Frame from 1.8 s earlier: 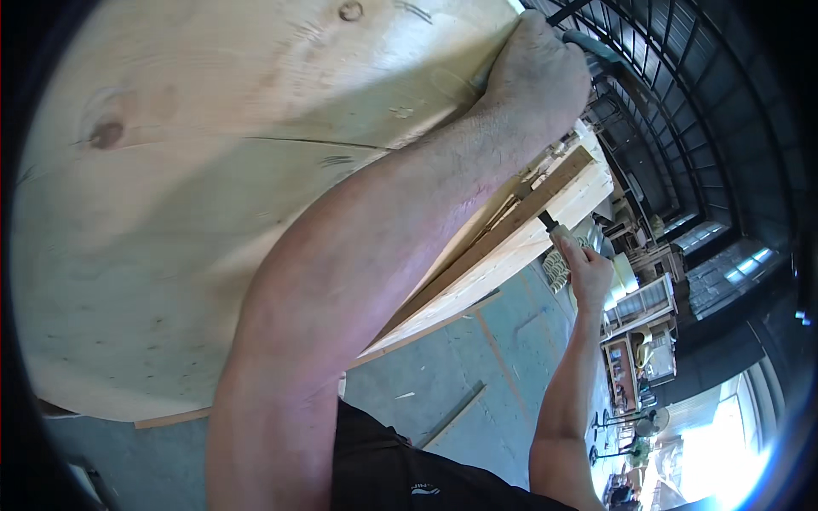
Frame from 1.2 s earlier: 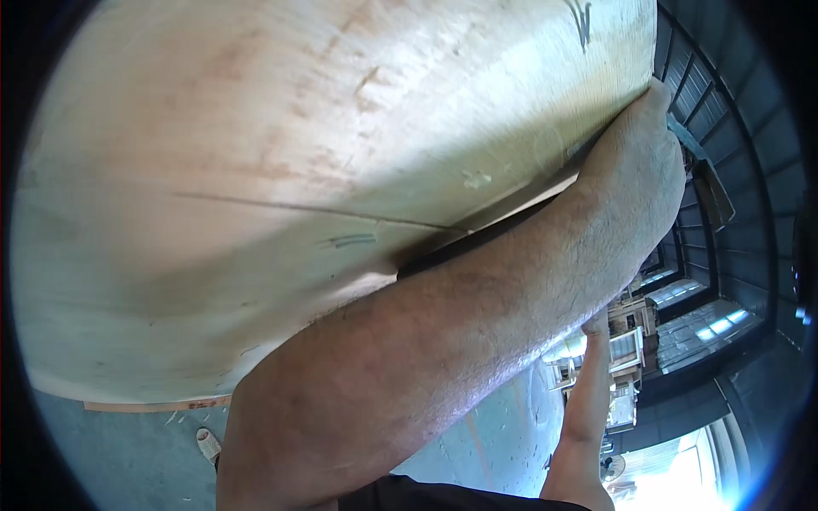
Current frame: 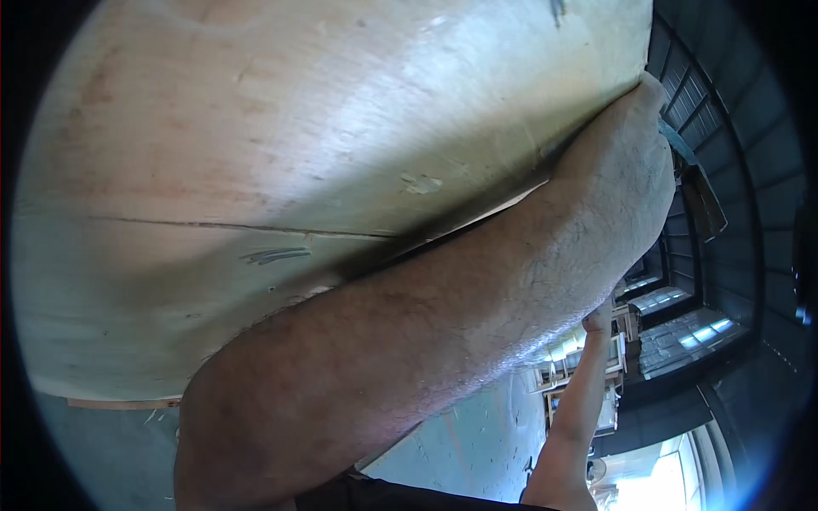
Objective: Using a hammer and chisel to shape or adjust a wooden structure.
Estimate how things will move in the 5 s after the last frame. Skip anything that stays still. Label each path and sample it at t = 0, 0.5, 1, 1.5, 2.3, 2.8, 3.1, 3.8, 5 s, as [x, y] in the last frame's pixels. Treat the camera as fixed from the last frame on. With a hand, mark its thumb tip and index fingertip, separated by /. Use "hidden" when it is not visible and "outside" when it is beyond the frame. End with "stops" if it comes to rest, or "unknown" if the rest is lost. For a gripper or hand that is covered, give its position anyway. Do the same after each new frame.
black claw hammer: [690, 172] [698, 172] [691, 163] [711, 196] [694, 166] [699, 168] [697, 162] [686, 167] [694, 203]
wooden-handled chisel: hidden [580, 300] hidden hidden hidden hidden [579, 263] [572, 294] hidden
left hand: [585, 182]/[591, 148] [575, 174]/[596, 143] [565, 186]/[579, 158] [540, 162]/[548, 135] [571, 164]/[575, 139] [580, 160]/[581, 134] [603, 158]/[604, 132] [593, 166]/[604, 137] [539, 204]/[522, 160]
right hand: [590, 287]/[577, 285] [588, 290]/[577, 285] [593, 268]/[579, 267] [599, 265]/[597, 264] [588, 266]/[576, 260] [579, 263]/[568, 262] [588, 263]/[577, 251] [568, 303]/[577, 320] [537, 316]/[517, 315]

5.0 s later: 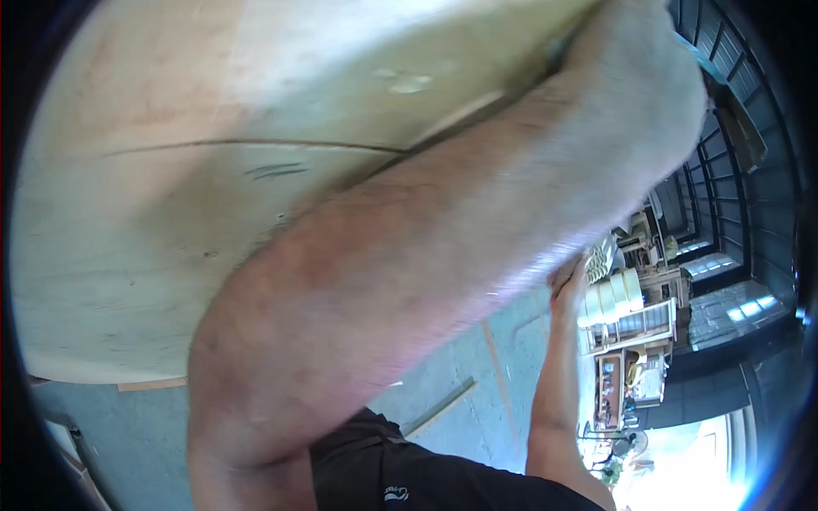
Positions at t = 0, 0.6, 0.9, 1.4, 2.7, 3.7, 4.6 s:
black claw hammer: [722, 96] [584, 43] outside outside [563, 10] [469, 80] outside
wooden-handled chisel: hidden [488, 281] [493, 269] [497, 272] [501, 269] [503, 295] [506, 267]
left hand: [565, 107]/[536, 60] [622, 53]/[606, 16] outside unknown
right hand: [590, 267]/[570, 265] [494, 297]/[501, 285] [501, 284]/[508, 268] [506, 286]/[511, 270] [510, 285]/[516, 276] [501, 306]/[508, 324] [512, 283]/[523, 271]

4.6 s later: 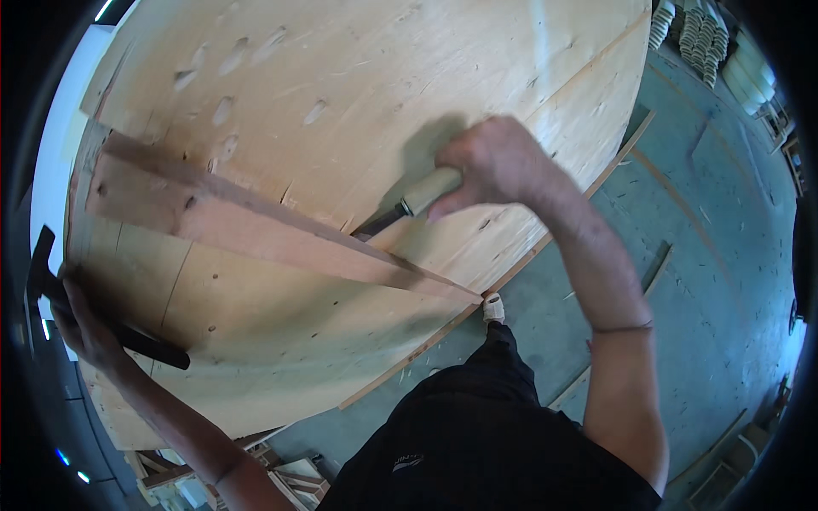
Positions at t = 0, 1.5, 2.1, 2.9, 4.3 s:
black claw hammer: [100, 323] [91, 333] [95, 340] [114, 333] [491, 215]
wooden-handled chisel: [409, 206] [429, 218] [424, 221] [425, 212] [472, 179]
left hand: [68, 284]/[64, 270] [57, 304]/[53, 294] [55, 302]/[53, 295] [78, 304]/[67, 282] [499, 204]/[465, 166]
right hand: [439, 213]/[465, 173] [460, 220]/[475, 188] [458, 225]/[467, 188] [468, 148]/[464, 148] [502, 214]/[484, 205]

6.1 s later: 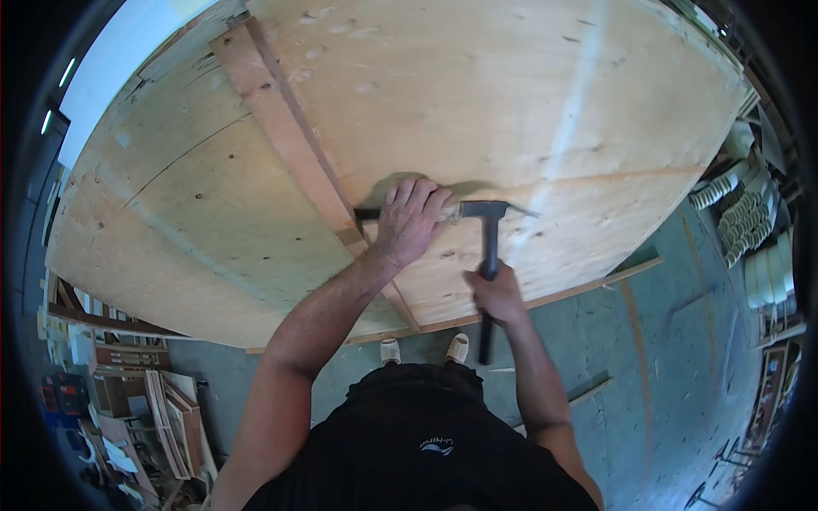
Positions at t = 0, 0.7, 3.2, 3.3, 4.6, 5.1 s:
black claw hammer: [489, 262] [414, 276] [158, 158] [147, 159] [96, 174] [96, 177]
wooden-handled chisel: [409, 212] [388, 216] [409, 244] [394, 230] [413, 237] [422, 248]
left hand: [438, 222]/[441, 191] [425, 283]/[430, 270] [127, 96]/[130, 106] [128, 98]/[130, 103] [80, 125]/[81, 121] [79, 132]/[79, 124]
right hand: [507, 264]/[509, 272] [467, 265]/[475, 246] [420, 247]/[469, 259] [415, 242]/[462, 249] [416, 252]/[451, 245] [430, 267]/[456, 262]

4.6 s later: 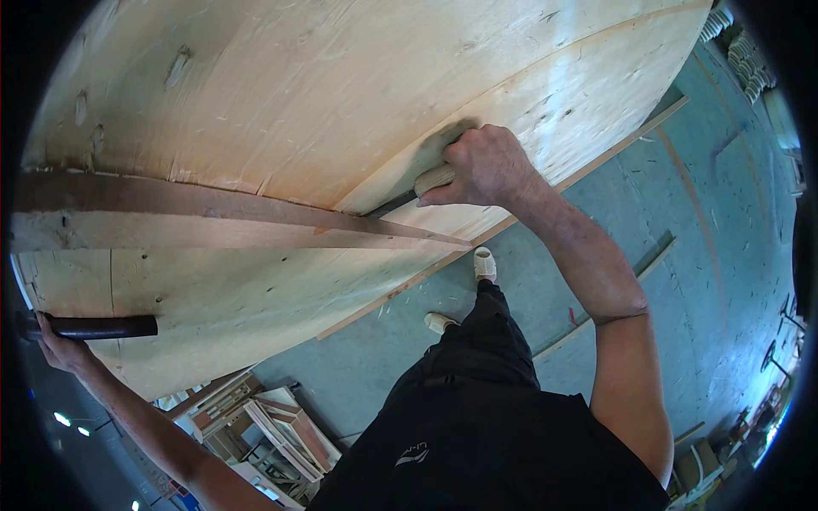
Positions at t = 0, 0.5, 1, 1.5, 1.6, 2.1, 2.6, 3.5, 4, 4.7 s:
black claw hammer: [83, 328] [85, 329] [82, 325] [312, 350] [413, 279] [467, 207] [467, 204] [537, 218] [534, 208] [572, 190]
wooden-handled chisel: [419, 190] [438, 197] [438, 203] [431, 201] [444, 196] [484, 177] [478, 175] [468, 171] [460, 174] [435, 190]
left hand: [42, 316]/[42, 308] [46, 320]/[43, 310] [45, 319]/[40, 304] [332, 345]/[319, 322] [421, 288]/[421, 258] [465, 217]/[471, 194] [480, 220]/[477, 186] [461, 190]/[471, 155] [457, 190]/[466, 155] [378, 335]/[373, 319]
right hand: [432, 202]/[472, 174] [457, 209]/[487, 188] [451, 216]/[478, 191] [451, 188]/[469, 168] [480, 148]/[476, 155] [535, 151]/[504, 141] [453, 216]/[462, 203] [519, 226]/[529, 236] [533, 204]/[540, 212] [560, 196]/[564, 196]

